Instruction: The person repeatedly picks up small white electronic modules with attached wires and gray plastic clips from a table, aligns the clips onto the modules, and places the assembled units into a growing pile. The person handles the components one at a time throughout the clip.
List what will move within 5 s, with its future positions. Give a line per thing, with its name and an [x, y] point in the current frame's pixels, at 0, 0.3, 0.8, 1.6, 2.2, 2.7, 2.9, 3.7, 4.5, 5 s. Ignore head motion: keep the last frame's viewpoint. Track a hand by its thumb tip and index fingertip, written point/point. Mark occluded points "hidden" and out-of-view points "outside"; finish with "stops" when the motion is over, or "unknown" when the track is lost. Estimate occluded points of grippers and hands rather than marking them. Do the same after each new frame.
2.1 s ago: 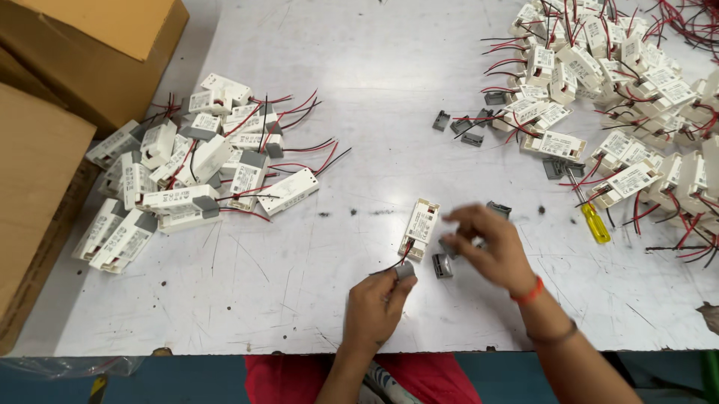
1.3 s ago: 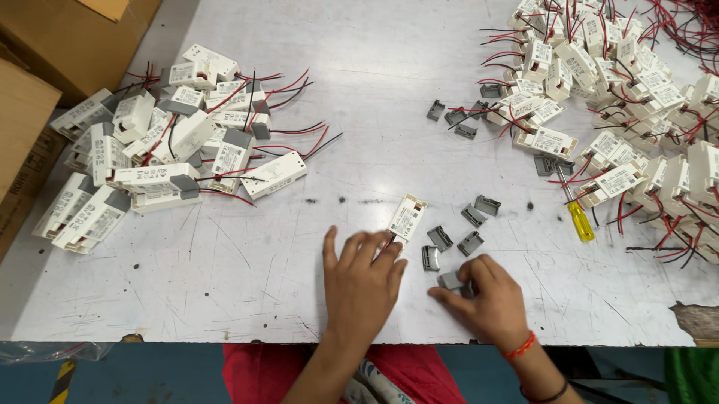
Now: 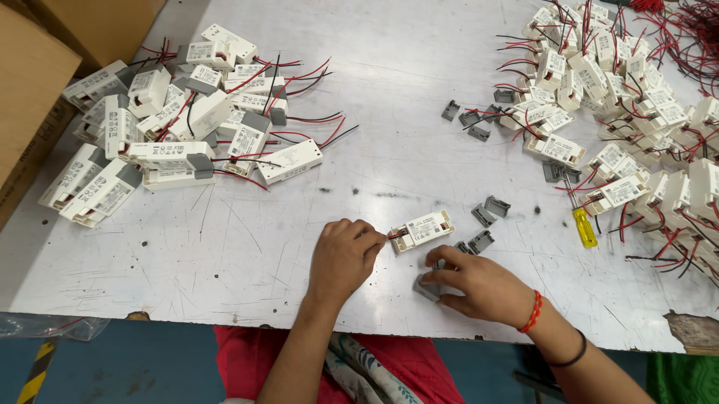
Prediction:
white wired module: [422, 231] [423, 233] [420, 232] [421, 230] [411, 229] [416, 225] [412, 228] [389, 235] [391, 235] [389, 250]
gray plastic clip: [427, 288] [414, 316] [414, 265] [401, 233] [400, 233] [401, 233] [395, 230] [377, 240] [371, 225] [369, 249]
left hand: [381, 243]/[381, 240] [379, 243]/[383, 239] [380, 242]/[382, 239] [376, 240]/[381, 239] [371, 244]/[381, 239] [373, 242]/[377, 238] [377, 240]/[375, 224] [381, 245]/[375, 226] [370, 236]/[363, 223] [382, 259]/[370, 237]
right hand: [443, 303]/[430, 286] [441, 309]/[423, 298] [420, 280]/[409, 254] [413, 243]/[399, 209] [443, 194]/[385, 130] [392, 186]/[367, 161] [404, 247]/[393, 209] [398, 248]/[386, 221] [381, 249]/[371, 217] [381, 263]/[383, 235]

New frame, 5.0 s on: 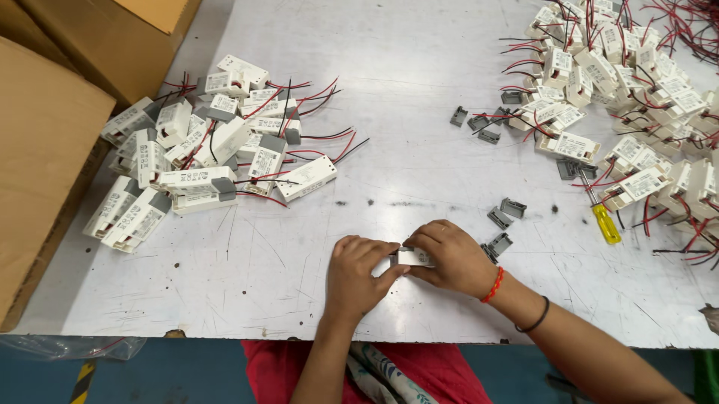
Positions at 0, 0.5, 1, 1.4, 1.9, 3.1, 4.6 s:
white wired module: [415, 257] [409, 260] [412, 260] [398, 220] [194, 103] stops
white wired module: [568, 145] [568, 145] [568, 145] [568, 145] [568, 145] [524, 140] [409, 217]
gray plastic clip: [394, 257] [397, 258] [398, 258] [363, 236] hidden [188, 106] [188, 106]
left hand: [408, 267]/[395, 246] [406, 263]/[396, 244] [398, 260]/[395, 239] [374, 237]/[363, 221] [300, 158]/[288, 146] [405, 237]/[400, 235] [430, 273]/[406, 245]
right hand: [408, 271]/[407, 243] [411, 261]/[408, 237] [411, 255]/[406, 232] [419, 244]/[425, 224] [431, 242]/[438, 224] [523, 135]/[497, 122] [480, 275]/[482, 255]

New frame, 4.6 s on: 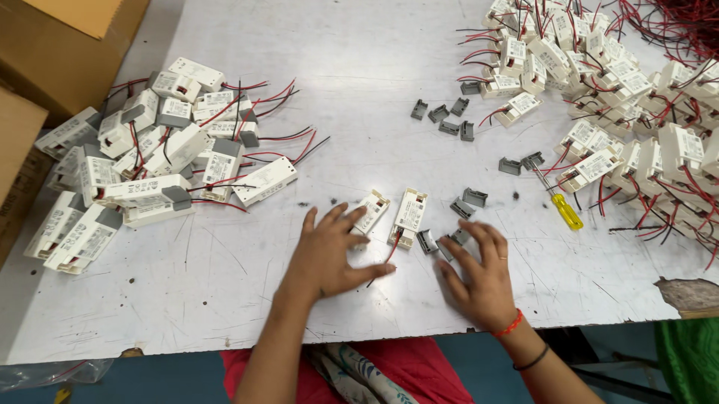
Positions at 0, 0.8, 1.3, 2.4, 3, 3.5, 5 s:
white wired module: [409, 217] [406, 240] [409, 248] [404, 245] [403, 245] [404, 252] [415, 248]
gray plastic clip: [427, 241] [419, 277] [413, 280] [449, 271] [420, 275] [400, 255] [399, 257]
left hand: [390, 266]/[368, 240] [358, 265]/[362, 259] [378, 254]/[376, 247] [372, 262]/[372, 260] [374, 261]/[372, 260] [376, 263]/[378, 262] [381, 266]/[381, 262]
right hand: [442, 265]/[442, 245] [426, 289]/[429, 280] [419, 301]/[429, 279] [441, 274]/[446, 264] [426, 300]/[436, 273] [413, 273]/[404, 249] [458, 224]/[418, 193]

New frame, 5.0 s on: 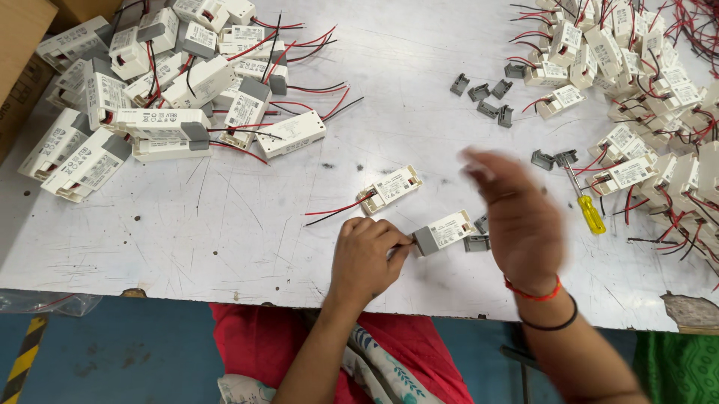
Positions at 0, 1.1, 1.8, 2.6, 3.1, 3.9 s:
white wired module: [444, 233] [424, 242] [432, 251] [398, 255] [408, 258] [425, 262]
gray plastic clip: [426, 240] [418, 245] [419, 243] [391, 259] [395, 262] [403, 266]
left hand: [406, 246]/[405, 242] [403, 249]/[401, 248] [400, 259]/[407, 235] [396, 262]/[392, 247] [394, 261]/[386, 251] [407, 271]/[403, 252]
right hand: [526, 217]/[480, 179] [496, 202]/[458, 224] [423, 266]/[413, 224] [393, 230]/[411, 237] [382, 221]/[403, 236] [423, 253]/[421, 239]

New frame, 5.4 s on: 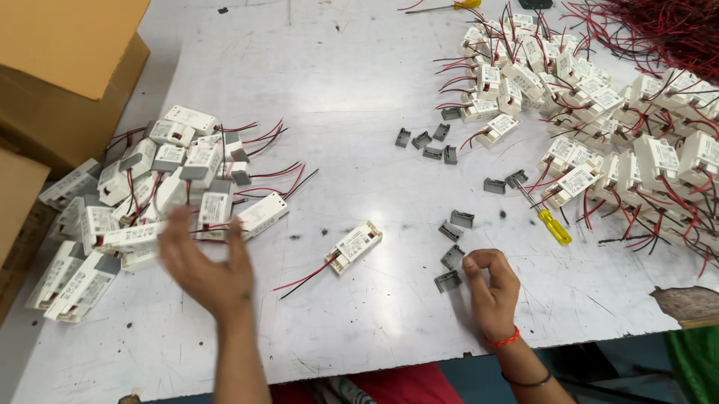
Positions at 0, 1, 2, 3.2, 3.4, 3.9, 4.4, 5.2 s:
white wired module: [354, 246] [365, 239] [370, 251] stops
white wired module: [497, 130] [447, 184] [401, 268] [413, 280] stops
gray plastic clip: [447, 282] [447, 282] [446, 287] [444, 295] [445, 295] [443, 302] [436, 309] [426, 309]
left hand: [238, 221]/[195, 209] [352, 276]/[351, 272] [352, 286]/[345, 283] [385, 304]/[383, 302] stops
right hand: [469, 261]/[468, 268] [457, 184]/[447, 182] [452, 300]/[460, 285] [457, 299]/[454, 291] [452, 299]/[456, 291] [456, 316]/[450, 305] [452, 329]/[456, 315] [431, 328]/[421, 291]

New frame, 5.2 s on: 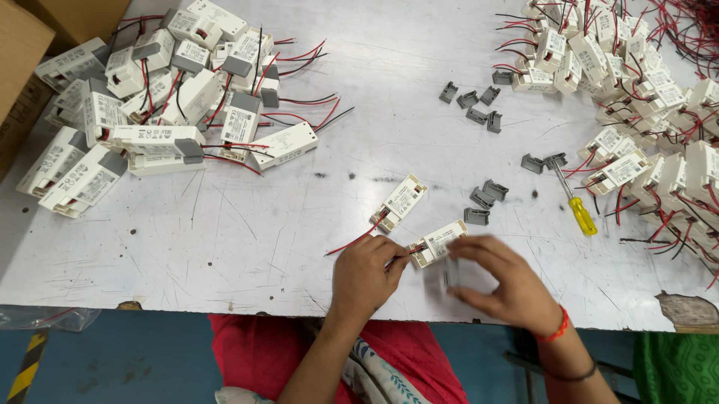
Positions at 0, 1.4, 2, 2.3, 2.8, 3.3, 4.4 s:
white wired module: [438, 244] [451, 256] [449, 259] [456, 256] [434, 258] [422, 261] [435, 267]
gray plastic clip: [452, 273] [434, 265] [436, 268] [432, 266] [426, 262] [410, 263] hidden
left hand: [406, 258]/[404, 255] [414, 274]/[414, 267] [413, 282]/[414, 273] [410, 284]/[409, 275] [417, 270]/[406, 245] [417, 275]/[410, 253] [421, 274]/[411, 240]
right hand: [452, 292]/[450, 255] [445, 274]/[438, 230] [526, 208]/[480, 241] [422, 201]/[416, 240] [426, 276]/[433, 247] [427, 273]/[422, 246] [429, 279]/[423, 248]

